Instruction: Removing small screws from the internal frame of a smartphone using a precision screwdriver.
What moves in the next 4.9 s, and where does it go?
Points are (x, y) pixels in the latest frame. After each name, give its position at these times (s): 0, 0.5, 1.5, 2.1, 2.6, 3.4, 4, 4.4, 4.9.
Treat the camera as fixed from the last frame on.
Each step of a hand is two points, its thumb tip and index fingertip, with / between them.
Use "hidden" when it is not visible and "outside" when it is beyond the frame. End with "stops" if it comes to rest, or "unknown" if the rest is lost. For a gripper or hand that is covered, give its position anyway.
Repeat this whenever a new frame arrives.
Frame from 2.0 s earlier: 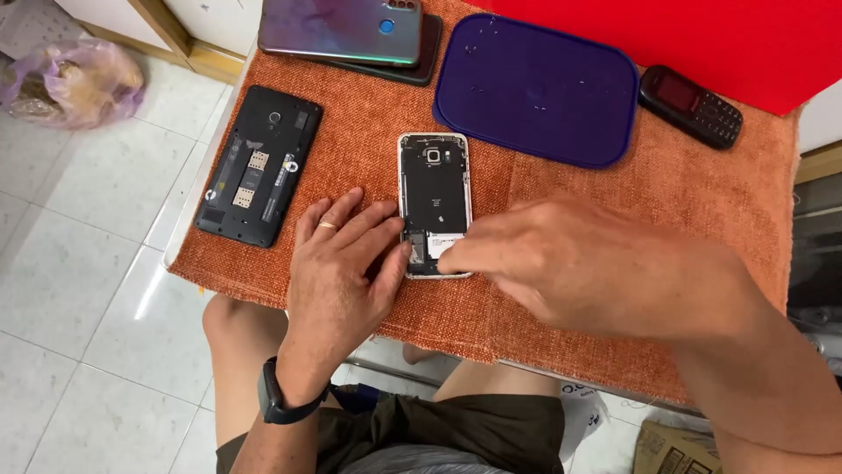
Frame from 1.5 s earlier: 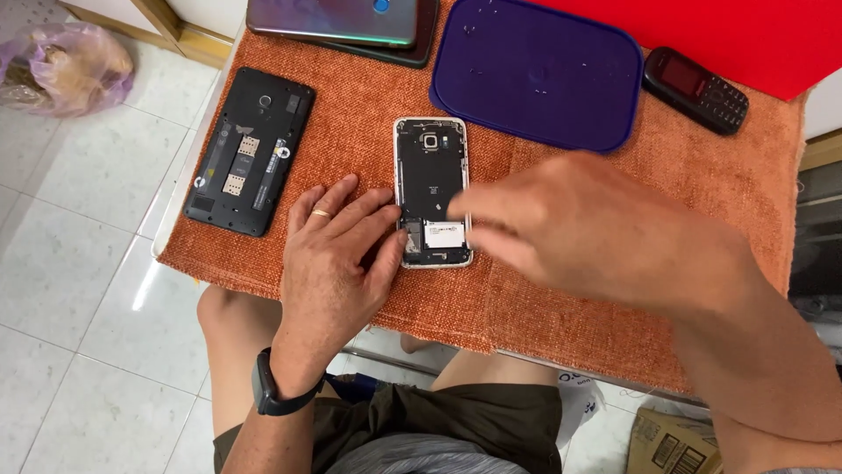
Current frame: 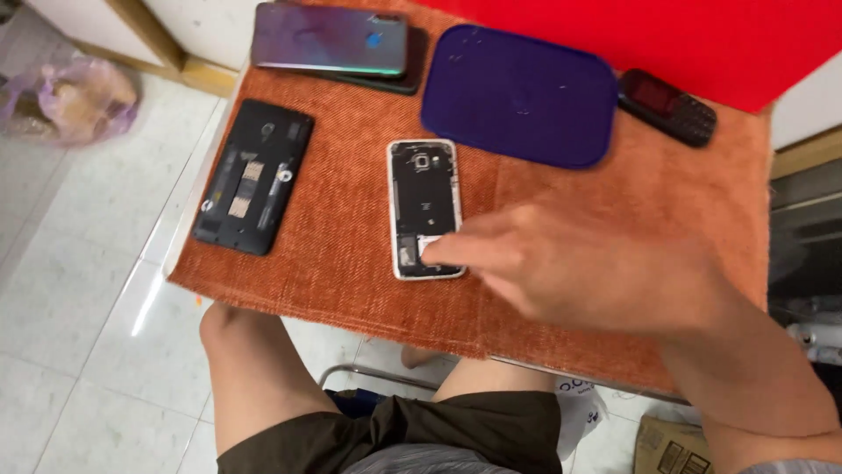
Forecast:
left hand: (365, 326)/(392, 318) (402, 229)/(401, 207) (405, 235)/(401, 217) stops
right hand: (490, 263)/(430, 263) (467, 236)/(495, 256) (460, 246)/(458, 258) (466, 251)/(485, 261) (460, 247)/(432, 228) (495, 260)/(425, 263) (466, 245)/(445, 233) (470, 260)/(428, 243) (468, 264)/(433, 247)

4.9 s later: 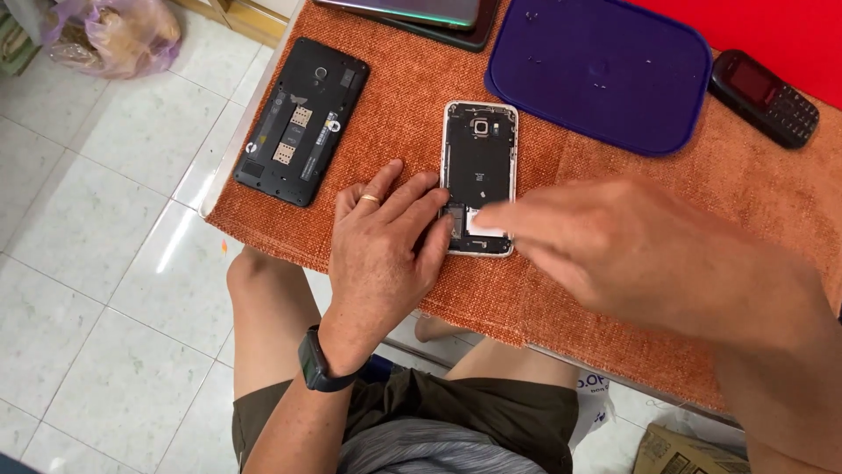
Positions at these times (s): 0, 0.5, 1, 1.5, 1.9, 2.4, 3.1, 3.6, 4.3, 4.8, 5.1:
right hand: (519, 253)/(483, 230) (512, 242)/(481, 194) (530, 254)/(464, 239) (506, 239)/(486, 209) (509, 236)/(519, 237) (532, 260)/(482, 229) (534, 259)/(473, 253) (516, 240)/(525, 253) (518, 255)/(482, 230) (515, 246)/(493, 224) (514, 248)/(496, 228)

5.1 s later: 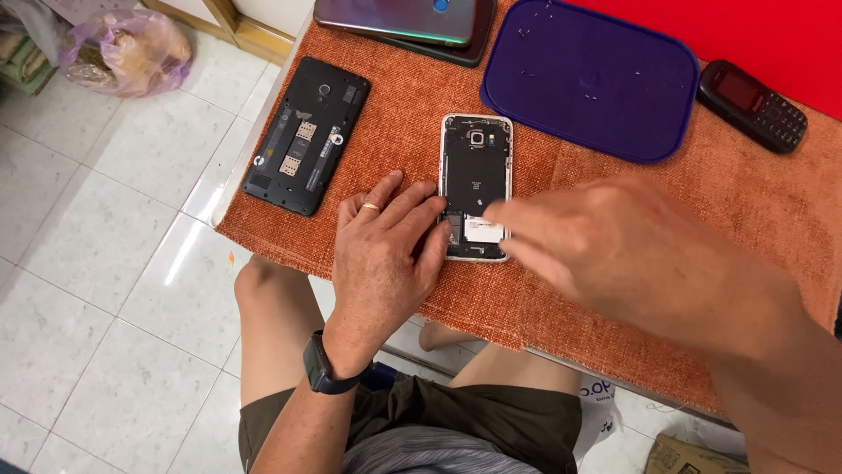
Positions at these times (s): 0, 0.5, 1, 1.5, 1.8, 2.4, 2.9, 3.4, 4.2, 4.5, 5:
right hand: (509, 252)/(492, 232) (525, 261)/(472, 238) (511, 255)/(482, 240) (510, 239)/(491, 227) (506, 239)/(527, 246) (515, 260)/(477, 238) (504, 240)/(479, 194) (540, 257)/(530, 268) (525, 263)/(494, 261) (536, 263)/(472, 255) (509, 249)/(519, 265)

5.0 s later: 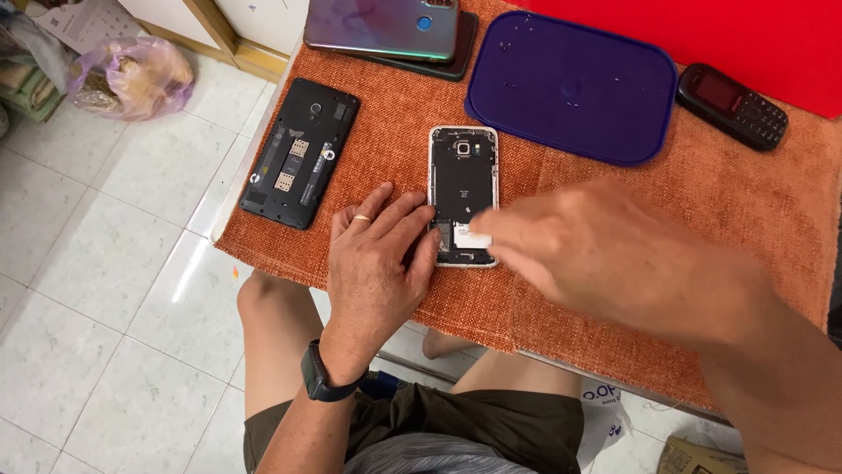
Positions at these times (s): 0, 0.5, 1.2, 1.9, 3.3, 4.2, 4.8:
right hand: (494, 253)/(504, 268) (505, 246)/(462, 250) (490, 240)/(469, 217) (498, 237)/(530, 259) (507, 258)/(454, 237) (494, 259)/(466, 248) (507, 263)/(458, 254)

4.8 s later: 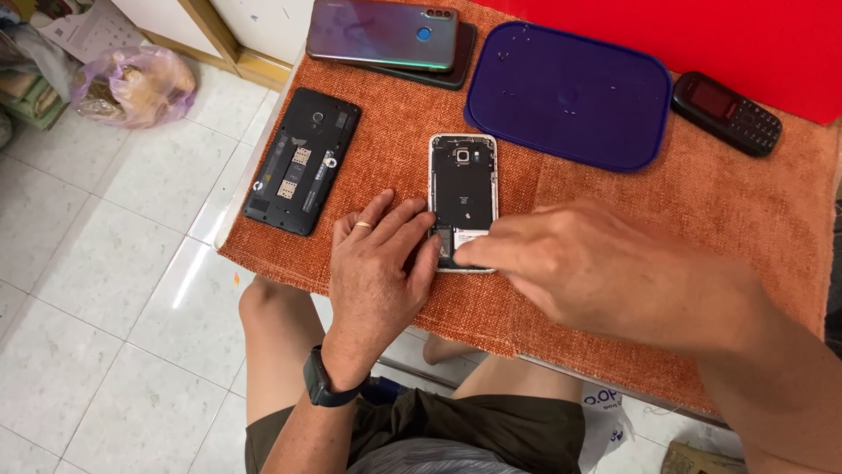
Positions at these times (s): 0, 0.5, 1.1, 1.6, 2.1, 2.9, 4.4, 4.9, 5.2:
right hand: (506, 268)/(458, 259) (483, 258)/(494, 255) (495, 265)/(459, 254) (492, 249)/(513, 261) (511, 266)/(473, 262) (502, 267)/(505, 270) (492, 253)/(529, 265) (515, 256)/(475, 249) (514, 252)/(478, 248)

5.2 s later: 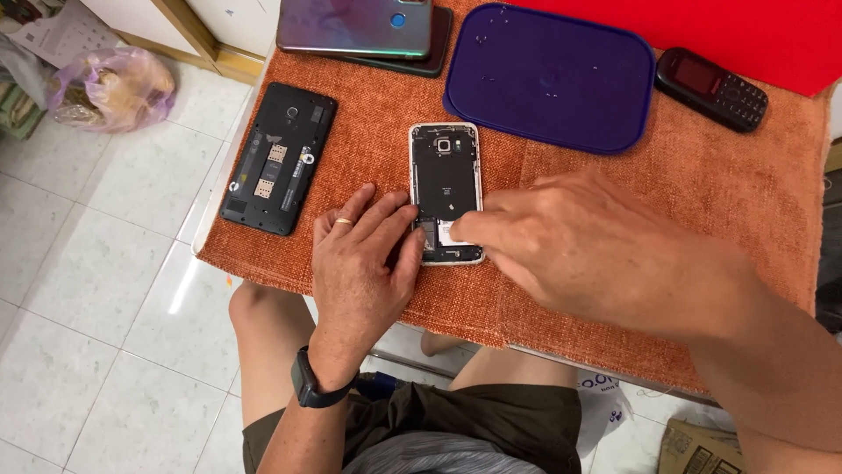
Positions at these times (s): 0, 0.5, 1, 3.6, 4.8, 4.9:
left hand: (418, 228)/(416, 213) (419, 226)/(416, 211) (419, 226)/(416, 211) (402, 245)/(406, 228) (419, 230)/(417, 219) (419, 230)/(417, 218)
right hand: (496, 242)/(460, 240) (496, 248)/(458, 248) (474, 243)/(498, 261) (508, 229)/(492, 221) (599, 69)/(594, 33) (595, 71)/(590, 35)

